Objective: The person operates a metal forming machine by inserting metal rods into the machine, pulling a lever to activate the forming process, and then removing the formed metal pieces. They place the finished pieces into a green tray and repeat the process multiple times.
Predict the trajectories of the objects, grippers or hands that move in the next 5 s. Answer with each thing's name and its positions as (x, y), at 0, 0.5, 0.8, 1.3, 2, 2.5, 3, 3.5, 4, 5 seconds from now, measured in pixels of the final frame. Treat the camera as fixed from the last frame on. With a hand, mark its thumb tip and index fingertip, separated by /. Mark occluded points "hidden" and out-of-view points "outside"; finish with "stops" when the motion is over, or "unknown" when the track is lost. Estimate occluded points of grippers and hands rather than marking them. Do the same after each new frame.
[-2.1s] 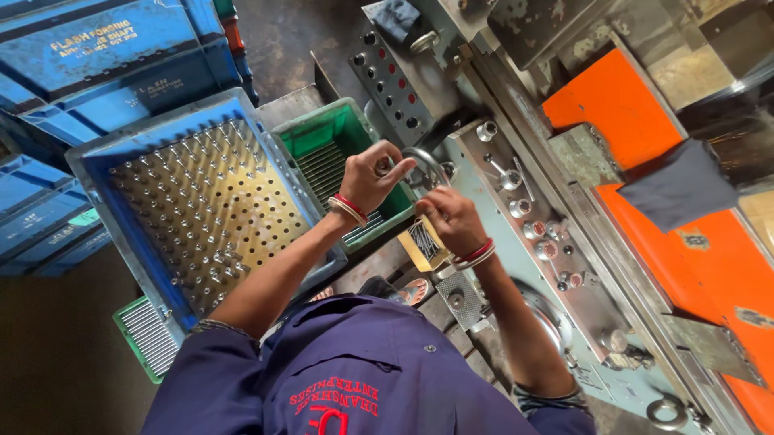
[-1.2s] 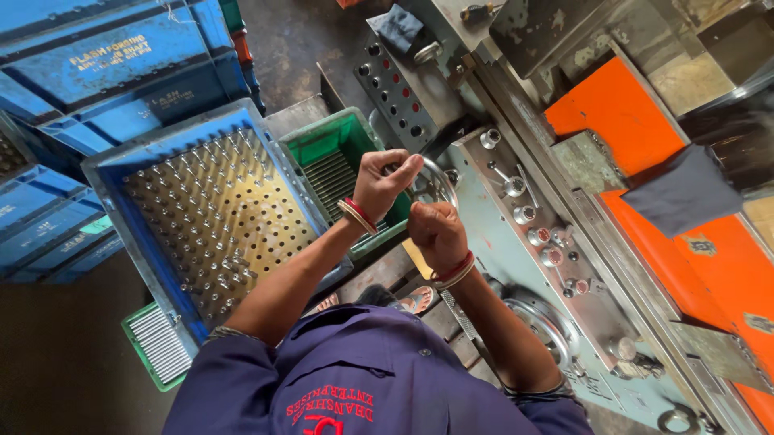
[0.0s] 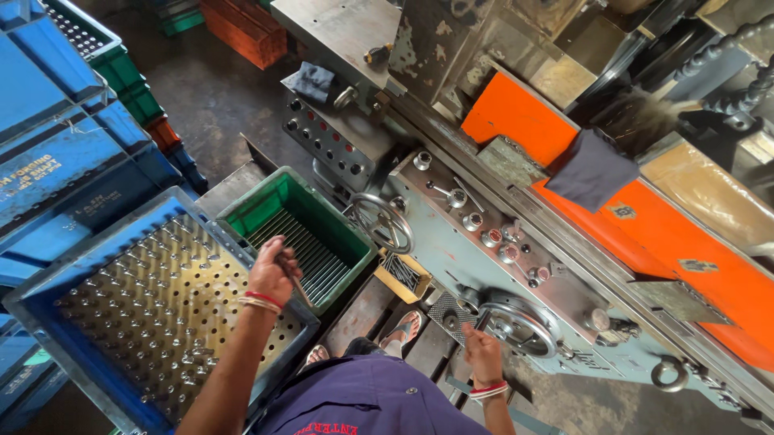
steel rod: (295, 282) (308, 216) (440, 108) (643, 81) (657, 108) (665, 122) (662, 118) (654, 117) (650, 114) (650, 104)
steel rod: hidden hidden hidden hidden hidden (700, 58) (700, 58) (703, 59) (697, 60) (674, 51)
small metal clamp collar: hidden hidden hidden hidden hidden hidden hidden (651, 64) (646, 65) (625, 64)
left hand: (279, 236)/(280, 233) (298, 167)/(303, 167) (459, 55)/(459, 60) (701, 13)/(700, 15) (677, 85)/(678, 88) (698, 60)/(693, 78) (683, 55)/(679, 70) (680, 57)/(675, 73) (676, 54)/(673, 68) (653, 63)/(657, 72)
right hand: (467, 325)/(459, 337) (514, 339)/(519, 339) (695, 348)/(714, 349) outside outside outside outside outside outside outside

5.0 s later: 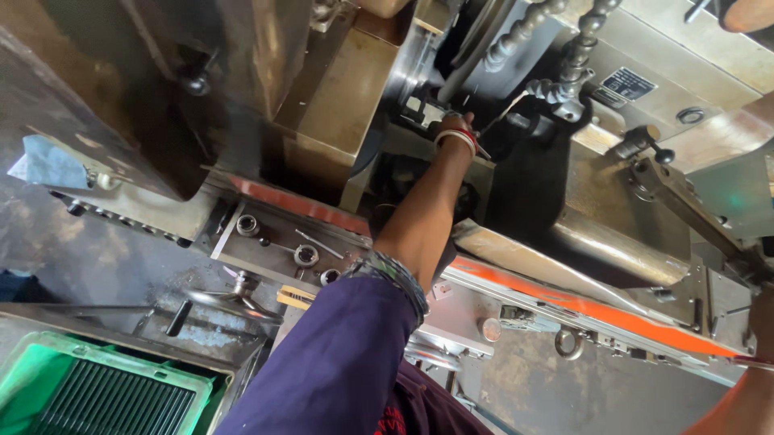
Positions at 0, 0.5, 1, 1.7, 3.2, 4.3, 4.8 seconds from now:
steel rod: (479, 147) (476, 109) (483, 107) hidden hidden hidden hidden
steel rod: (475, 111) (458, 108) (459, 106) (370, 176) outside outside hidden
small metal clamp collar: (437, 101) (424, 103) (426, 103) (412, 127) hidden outside outside
left hand: (469, 94)/(476, 103) (450, 78)/(456, 78) (450, 77)/(455, 76) (446, 152)/(447, 132) outside outside outside
right hand: (749, 270)/(763, 283) (748, 271)/(763, 283) (753, 291)/(771, 308) (322, 309)/(311, 279) (2, 411)/outside outside outside

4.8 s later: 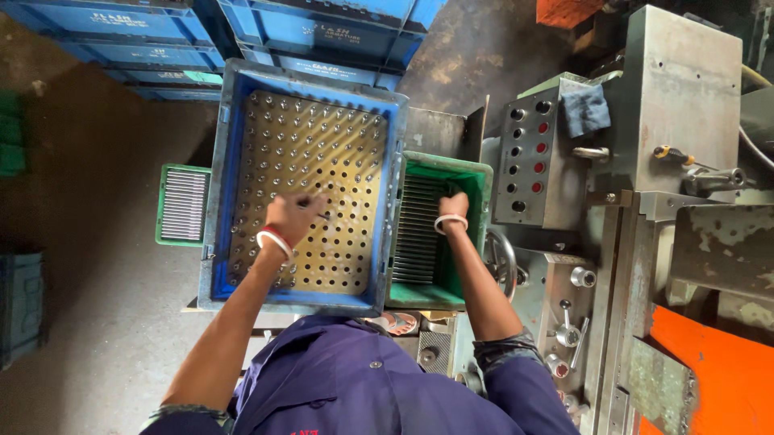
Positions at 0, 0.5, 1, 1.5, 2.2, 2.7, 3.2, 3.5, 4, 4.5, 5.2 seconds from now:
steel rod: hidden hidden (400, 245) (434, 302) (462, 352) (453, 352) (467, 271) (460, 275) (450, 281) (441, 286) (406, 271)
small metal clamp collar: (304, 203) (332, 210) (365, 218) (418, 271) (446, 315) (447, 315) (454, 258) hidden hidden hidden hidden
left hand: (325, 197)/(317, 205) (359, 179)/(354, 180) (385, 228)/(377, 232) (426, 253)/(427, 264) (477, 333)/(464, 325) (477, 332)/(456, 340) (481, 273)/(473, 269) (444, 230)/(424, 215) (423, 216)/(414, 217) (485, 258)/(482, 254) (443, 234)/(442, 227)
right hand: (441, 187)/(440, 180) (428, 207)/(429, 201) (429, 256)/(423, 247) (450, 336)/(455, 342) (459, 383)/(465, 374) (450, 376)/(454, 378) (492, 368)/(482, 385) (497, 425)/outside outside (484, 394)/(484, 395) (476, 387)/(483, 389)

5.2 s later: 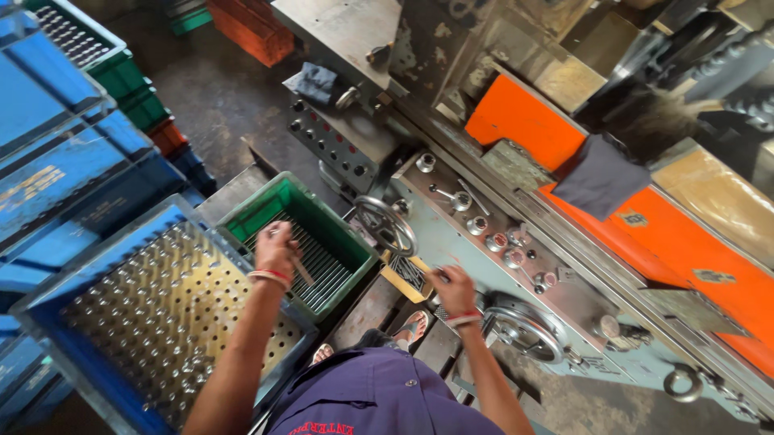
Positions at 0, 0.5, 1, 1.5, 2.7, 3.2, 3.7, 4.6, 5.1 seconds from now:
steel rod: hidden hidden (693, 98) (693, 98) hidden hidden (670, 89) stops
steel rod: (299, 266) (426, 128) (632, 141) (672, 138) (671, 138) (662, 105) (686, 94) stops
left hand: (288, 218)/(287, 216) (448, 77)/(450, 81) (690, 73)/(687, 83) (695, 72)/(691, 88) (671, 74)/(670, 86) (656, 74)/(653, 90) (659, 68)/(666, 71) (662, 67)/(659, 65) (660, 66)/(657, 66)
right hand: (429, 276)/(436, 272) (762, 371)/(771, 369) outside outside outside outside outside outside outside

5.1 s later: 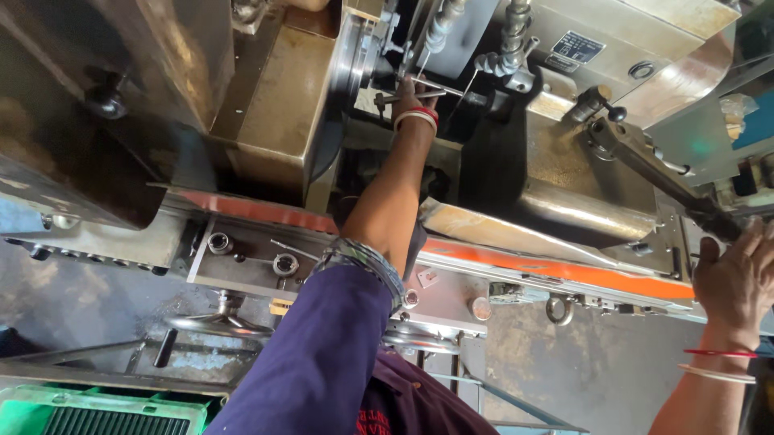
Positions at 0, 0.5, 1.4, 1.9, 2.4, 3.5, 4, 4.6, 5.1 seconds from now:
steel rod: (423, 95) (422, 90) (3, 411) outside outside hidden hidden hidden hidden
small metal clamp collar: (383, 101) (421, 74) outside outside outside hidden hidden outside outside
left hand: (400, 62)/(400, 58) (445, 100)/(434, 68) outside/(1, 405) outside outside outside outside outside outside
right hand: (712, 241)/(756, 232) (380, 318)/(377, 299) (13, 395)/(40, 414) outside outside outside outside outside outside

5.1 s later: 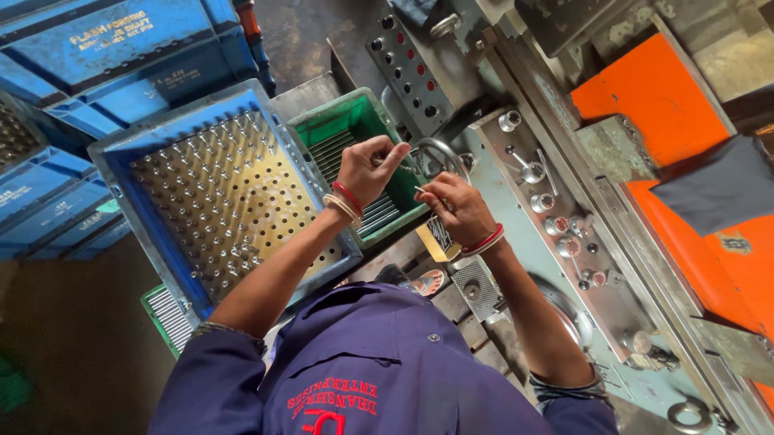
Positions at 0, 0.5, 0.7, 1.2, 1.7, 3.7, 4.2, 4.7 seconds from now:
steel rod: (409, 181) (400, 184) (401, 179) (352, 191) (364, 214) (745, 175) (757, 171) (769, 168)
left hand: (406, 146)/(395, 157) (402, 157)/(397, 178) (404, 144)/(402, 166) (344, 132)/(350, 140) (372, 175)/(375, 168) outside outside outside
right hand: (423, 195)/(421, 196) (413, 195)/(415, 189) (413, 189)/(420, 215) (476, 237)/(469, 258) (496, 319)/(485, 332) outside outside outside

